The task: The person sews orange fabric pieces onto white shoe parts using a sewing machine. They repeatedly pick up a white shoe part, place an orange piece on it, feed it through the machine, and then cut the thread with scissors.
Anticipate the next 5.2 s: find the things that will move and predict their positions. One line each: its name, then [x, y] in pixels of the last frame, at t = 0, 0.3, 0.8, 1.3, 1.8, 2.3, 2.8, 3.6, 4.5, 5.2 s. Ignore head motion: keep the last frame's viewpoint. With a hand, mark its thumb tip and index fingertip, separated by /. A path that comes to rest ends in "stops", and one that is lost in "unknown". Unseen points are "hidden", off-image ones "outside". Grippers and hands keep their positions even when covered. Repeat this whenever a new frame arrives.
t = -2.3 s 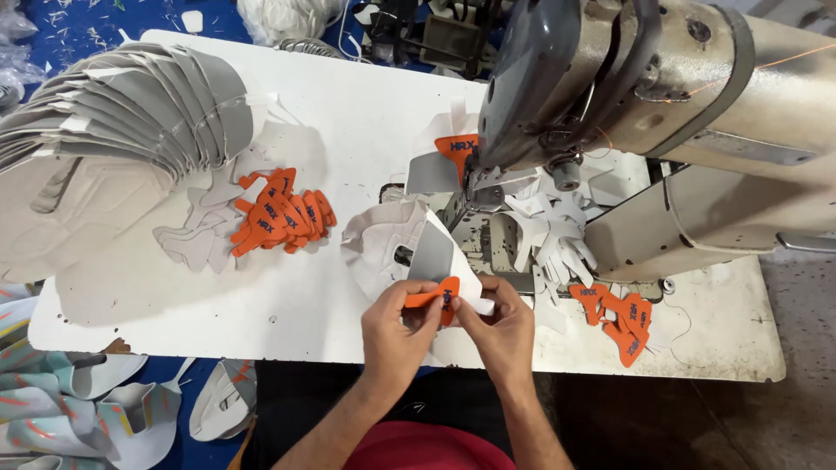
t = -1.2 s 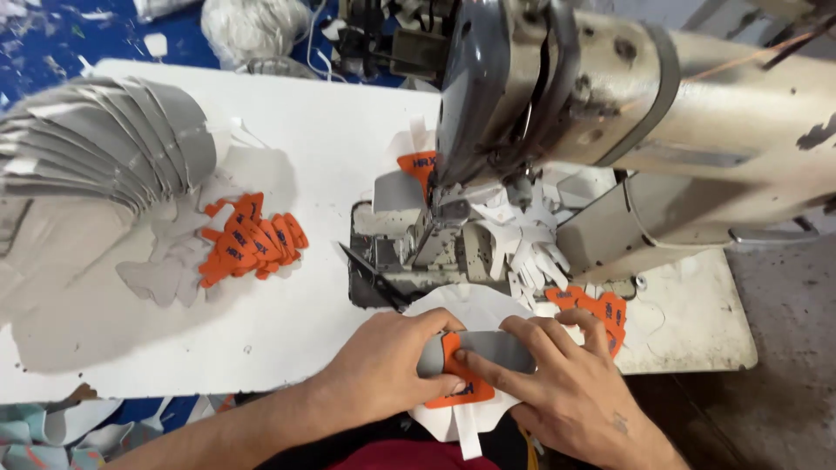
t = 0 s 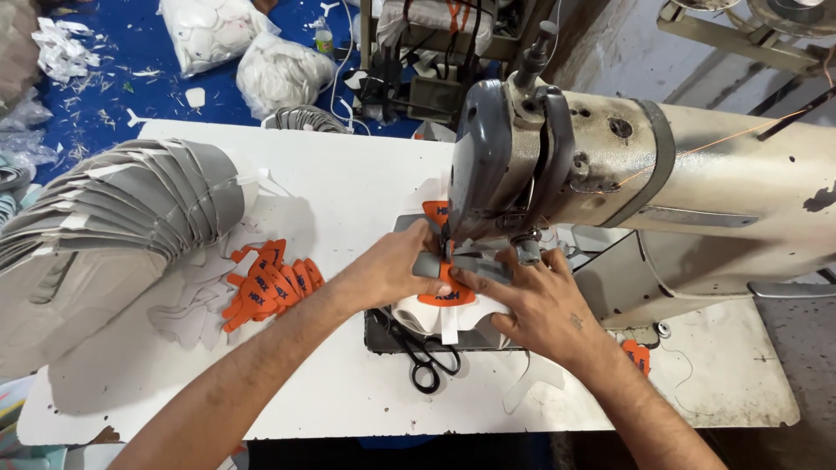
grey and white shoe upper with orange patch: [423, 215] [423, 215] [423, 215] [423, 215] [423, 215] [423, 215] [423, 215] [423, 215] [423, 215] [367, 252]
grey and white shoe upper: [451, 287] [450, 290] [457, 280] [454, 280] [449, 271] [444, 264] [430, 263] [432, 279] [439, 271] [445, 277]
orange logo patch: [447, 290] [446, 289] [447, 283] [441, 270] [433, 260] [429, 245] [428, 239] [425, 263] [433, 257] [440, 258]
black scissors: [418, 355] [418, 355] [418, 355] [418, 355] [418, 355] [418, 355] [418, 355] [418, 355] [418, 355] [408, 384]
left hand: [449, 292]/[437, 239] [447, 291]/[440, 235] [437, 287]/[426, 238] [435, 268]/[437, 224] [432, 241]/[469, 205] [433, 238]/[459, 210] [421, 244]/[423, 211] [423, 277]/[407, 237] [437, 275]/[413, 262] [372, 306]/[343, 297]
right hand: [508, 307]/[454, 270] [499, 310]/[459, 274] [498, 321]/[473, 293] [492, 319]/[467, 285] [459, 318]/[454, 278] [453, 306]/[455, 271] [484, 291]/[461, 257] [502, 255]/[497, 237] [480, 225]/[475, 201] [427, 407]/[430, 371]

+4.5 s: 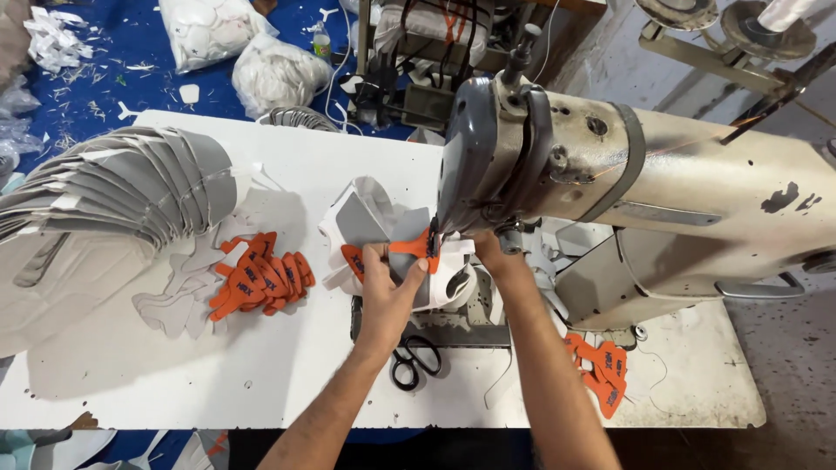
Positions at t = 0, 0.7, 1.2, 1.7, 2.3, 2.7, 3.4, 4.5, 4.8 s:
grey and white shoe upper with orange patch: [359, 228] [361, 237] [359, 239] [345, 95] hidden hidden hidden hidden hidden
grey and white shoe upper: [426, 261] [432, 267] [432, 267] [425, 261] [426, 267] [420, 263] [425, 261] [428, 280] [432, 272]
orange logo patch: [421, 248] [428, 249] [428, 249] [417, 245] [422, 241] [417, 231] [414, 231] [422, 271] [427, 265]
black scissors: [409, 358] [393, 364] [393, 325] [409, 348] stops
left hand: [424, 263]/[401, 251] [361, 293]/[333, 284] [348, 273]/[336, 262] [391, 249]/[401, 247] [427, 253]/[423, 245] [425, 242]/[421, 232] [422, 243]/[408, 242] [415, 315]/[412, 282] [426, 310]/[419, 275]
right hand: [466, 220]/[462, 197] [412, 395]/[415, 360] [384, 351]/[404, 331] [413, 354]/[415, 328] [445, 306]/[442, 278] [456, 294]/[446, 262] [460, 283]/[451, 255] [473, 283]/[453, 264] [471, 264]/[457, 250]

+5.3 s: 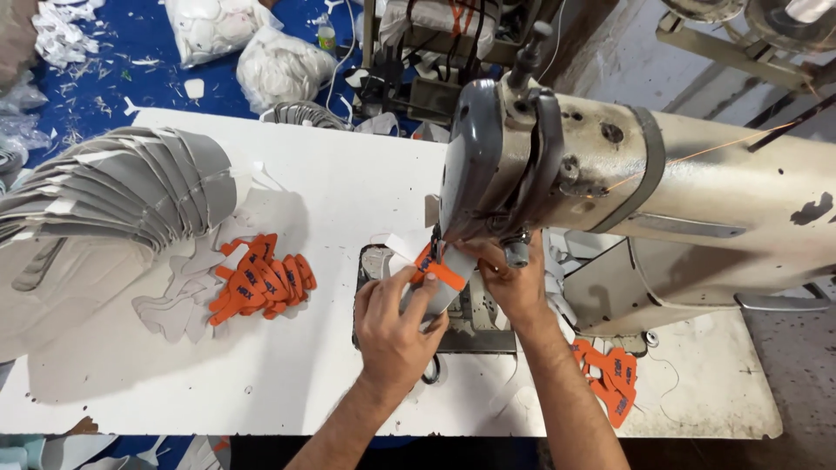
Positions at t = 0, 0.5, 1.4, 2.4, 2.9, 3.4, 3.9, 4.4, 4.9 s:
grey and white shoe upper: [439, 277] [433, 261] [431, 247] [406, 228] stops
orange logo patch: [432, 266] [427, 253] [422, 229] [424, 217] stops
grey and white shoe upper: hidden hidden hidden [152, 341] [399, 334] [408, 317] stops
left hand: [440, 313]/[430, 280] [413, 287]/[419, 263] [405, 265]/[416, 239] [125, 419]/[93, 408] [424, 373]/[423, 344] [438, 354]/[432, 324] [435, 363]/[413, 316] [433, 365]/[426, 332] [434, 356]/[426, 335]
right hand: [484, 252]/[463, 243] [484, 264]/[466, 251] [701, 320]/[749, 286] [428, 397]/[413, 392] [447, 377]/[456, 355] [480, 359]/[465, 343] [463, 358]/[453, 350] [458, 361]/[453, 345] [456, 362]/[452, 359]

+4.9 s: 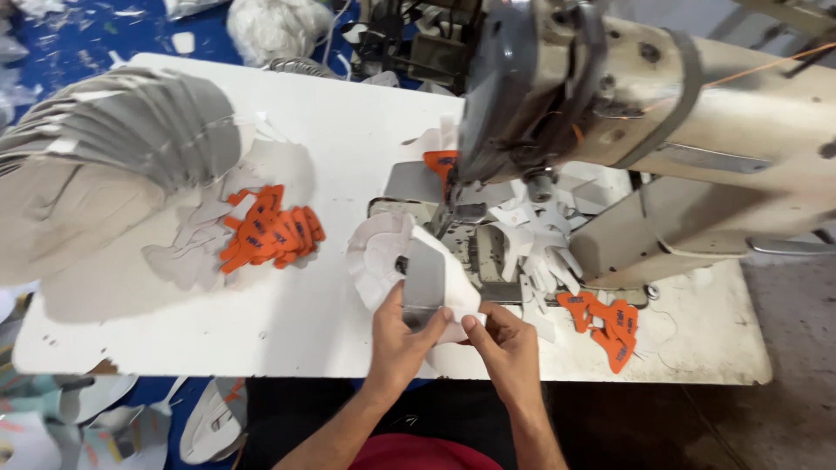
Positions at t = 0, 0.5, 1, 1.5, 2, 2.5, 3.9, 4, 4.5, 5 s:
grey and white shoe upper: [415, 272] [423, 280] [420, 283] [416, 266] [414, 263] [416, 264] [467, 302] [464, 272] [450, 241] [451, 234]
orange logo patch: hidden [251, 236] [283, 266] [437, 307] [441, 303] [441, 305] [465, 306] [459, 275] [449, 244] [451, 234]
left hand: [448, 308]/[439, 290] [269, 244]/[237, 223] [279, 273]/[277, 255] [435, 309]/[432, 289] [437, 306]/[435, 284] [442, 310]/[436, 288] [461, 324]/[452, 270] [458, 285]/[445, 234] [448, 245]/[430, 204] [450, 236]/[437, 191]
right hand: [468, 318]/[463, 315] [474, 313]/[477, 302] [470, 312]/[469, 305] [462, 307]/[461, 301] [462, 306]/[461, 299] [457, 312]/[461, 304] [513, 340]/[474, 292] [497, 313]/[467, 256] [507, 269]/[455, 221] [498, 269]/[477, 238]

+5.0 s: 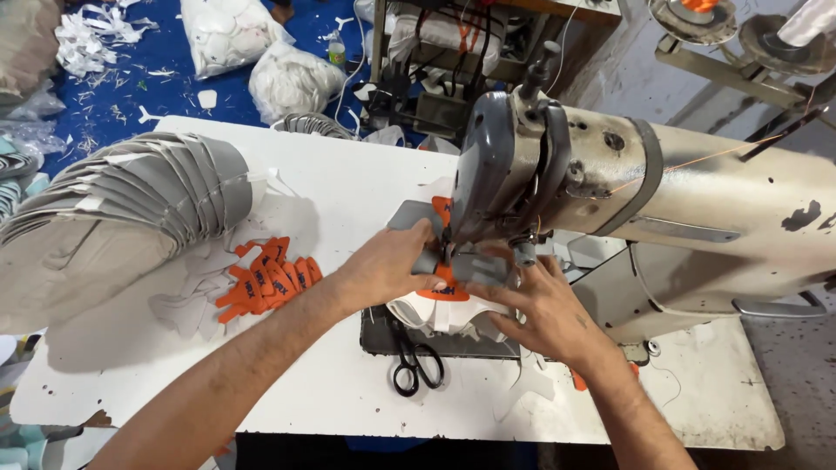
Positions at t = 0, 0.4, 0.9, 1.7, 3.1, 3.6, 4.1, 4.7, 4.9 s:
grey and white shoe upper: [421, 215] [421, 215] [421, 215] [421, 215] [421, 215] [421, 215] [421, 215] [370, 246] [369, 248]
orange logo patch: [441, 208] [441, 208] [441, 208] [441, 208] [441, 208] [441, 208] [441, 208] [369, 265] [360, 264]
black scissors: [409, 355] [409, 355] [409, 355] [409, 355] [409, 355] [409, 355] [402, 385] [403, 342] [408, 328]
grey and white shoe upper: [444, 285] [455, 284] [458, 276] [446, 271] [441, 279] [445, 267] [447, 281] stops
orange logo patch: [444, 285] [451, 281] [444, 268] [433, 250] [433, 276] [438, 258] [437, 264] stops
left hand: [443, 286]/[432, 243] [444, 283]/[433, 244] [442, 256]/[463, 211] [433, 246]/[449, 216] [436, 289]/[405, 275] [441, 270]/[408, 262] [412, 308]/[386, 287] [366, 282]/[359, 282] [360, 284]/[352, 273]
right hand: [490, 318]/[468, 289] [496, 319]/[478, 292] [473, 326]/[461, 287] [468, 305]/[458, 271] [487, 223]/[483, 228] [501, 245]/[511, 230] [402, 393]/[408, 356] [390, 360]/[405, 342] [389, 359]/[408, 353]

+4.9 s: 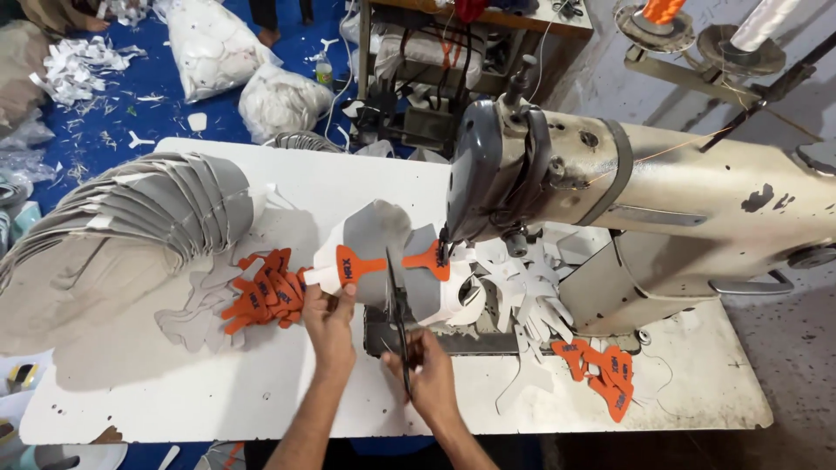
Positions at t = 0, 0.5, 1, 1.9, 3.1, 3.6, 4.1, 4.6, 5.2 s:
grey and white shoe upper: [361, 251] [332, 115] hidden hidden hidden hidden hidden hidden hidden
black scissors: [402, 320] [412, 355] stops
grey and white shoe upper: [441, 277] [427, 277] [425, 270] [430, 267] [433, 285] [433, 278] [434, 272] [429, 250] [417, 241]
orange logo patch: [431, 260] [422, 256] [424, 247] [418, 243] [424, 276] [430, 271] [429, 260] [427, 243] [433, 226]
left hand: [354, 285]/[345, 275] [424, 265]/[426, 267] [427, 261]/[427, 257] [430, 259]/[423, 259] [418, 320]/[414, 283] [445, 316]/[429, 287] [423, 306]/[422, 270] [405, 271]/[413, 253] [379, 272]/[371, 241]
right hand: [385, 356]/[403, 350] [444, 323]/[452, 290] [443, 308]/[444, 282] [462, 288]/[456, 265] [476, 281]/[458, 258] [480, 257]/[459, 246] [483, 262]/[465, 245] [549, 290]/[574, 303] [582, 332]/[594, 304]

